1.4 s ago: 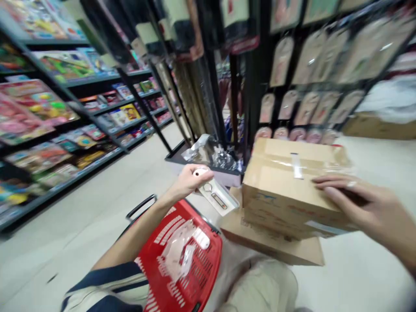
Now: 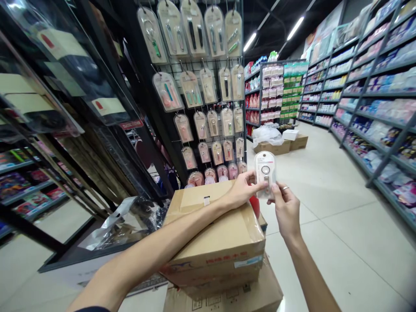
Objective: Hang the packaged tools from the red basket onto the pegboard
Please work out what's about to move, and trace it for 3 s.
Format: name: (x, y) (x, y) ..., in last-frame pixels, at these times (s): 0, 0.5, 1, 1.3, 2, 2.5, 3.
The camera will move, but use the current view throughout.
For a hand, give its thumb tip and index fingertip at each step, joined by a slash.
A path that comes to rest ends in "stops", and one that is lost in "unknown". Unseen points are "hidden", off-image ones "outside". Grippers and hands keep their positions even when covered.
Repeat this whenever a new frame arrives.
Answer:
packaged nail clipper with key ring: (265, 174) (267, 175) (264, 173) (264, 174) (266, 174) (260, 168) (255, 164)
left hand: (271, 186)/(268, 179) (268, 181)/(267, 179) (266, 179)/(266, 179) (265, 179)/(264, 183) (266, 179)/(267, 181) (259, 172)/(260, 175) (249, 170)/(251, 174)
right hand: (275, 187)/(270, 183) (275, 194)/(274, 187) (275, 194)/(274, 188) (273, 195)/(274, 188) (275, 194)/(274, 188) (266, 187)/(267, 183) (261, 179)/(262, 176)

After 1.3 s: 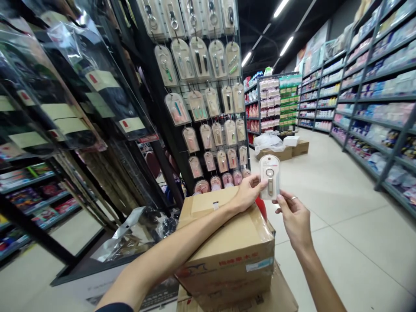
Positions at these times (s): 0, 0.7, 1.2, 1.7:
packaged nail clipper with key ring: (270, 177) (272, 176) (265, 172) (261, 168)
left hand: (271, 180)/(270, 185) (272, 181)/(273, 183) (265, 175)/(266, 178) (256, 174)/(257, 177)
right hand: (280, 196)/(280, 190) (282, 195)/(280, 190) (273, 189)/(274, 185) (267, 182)/(268, 180)

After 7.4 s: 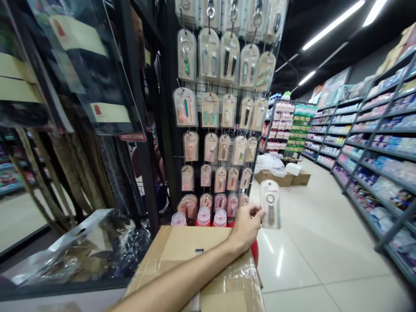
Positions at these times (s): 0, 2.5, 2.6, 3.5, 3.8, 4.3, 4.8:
packaged nail clipper with key ring: (270, 205) (253, 197) (253, 196) (256, 196) (250, 187) (226, 164) (225, 146)
left hand: (267, 212)/(268, 217) (253, 202)/(251, 202) (253, 202)/(251, 203) (255, 203)/(254, 205) (245, 192)/(247, 192) (221, 166)/(219, 161) (221, 151)/(220, 147)

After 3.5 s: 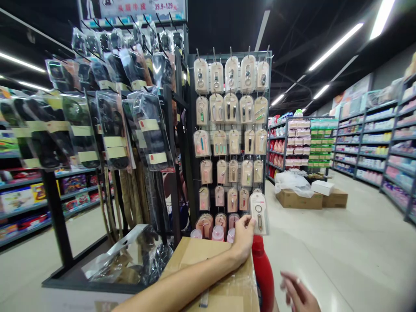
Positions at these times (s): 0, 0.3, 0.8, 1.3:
packaged nail clipper with key ring: (259, 213) (253, 205) (234, 185) (233, 170)
left hand: (257, 219)/(258, 222) (249, 209)/(251, 209) (230, 186)/(229, 182) (230, 174)/(229, 171)
right hand: (283, 269)/(278, 259) (262, 217)/(259, 214) (238, 187)/(237, 188) (239, 174)/(236, 176)

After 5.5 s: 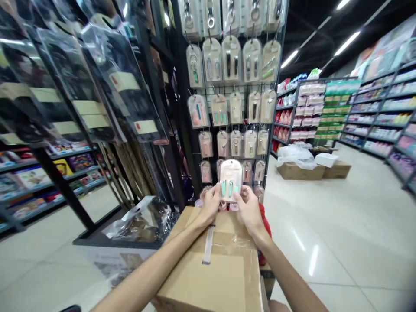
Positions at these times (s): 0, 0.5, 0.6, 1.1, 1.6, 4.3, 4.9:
packaged teal three-piece manicure set: (230, 180) (228, 178) (229, 178) (214, 109) (212, 103) (218, 107) (218, 107)
left hand: (222, 181)/(223, 190) (225, 185)/(226, 186) (224, 184)/(225, 185) (214, 183)/(215, 183) (215, 185)/(218, 185) unknown
right hand: (234, 191)/(234, 187) (239, 190)/(235, 187) (237, 191)/(235, 188) (225, 124)/(224, 121) (221, 110)/(220, 110) (196, 287)/(192, 272) (276, 227)/(274, 228)

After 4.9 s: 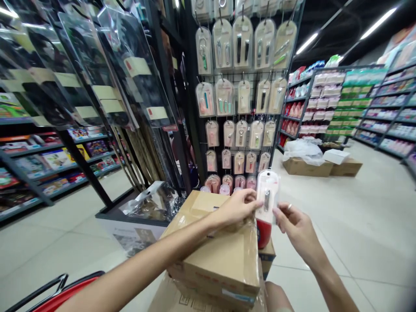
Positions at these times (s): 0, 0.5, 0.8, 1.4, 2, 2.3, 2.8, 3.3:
packaged silver nail clipper: (267, 197) (292, 212) (288, 220) (279, 235) (280, 220) (281, 230) (292, 244) (292, 241)
left hand: (269, 204)/(265, 207) (275, 219)/(274, 221) (276, 221)/(276, 222) (272, 227)/(262, 229) (275, 212)/(268, 220) (274, 220)/(264, 228) stops
right hand: (275, 211)/(273, 212) (294, 222)/(292, 223) (294, 233)/(291, 234) (287, 244)/(284, 253) (288, 231)/(284, 237) (290, 234)/(285, 237) (303, 246)/(297, 247) (299, 247)/(295, 245)

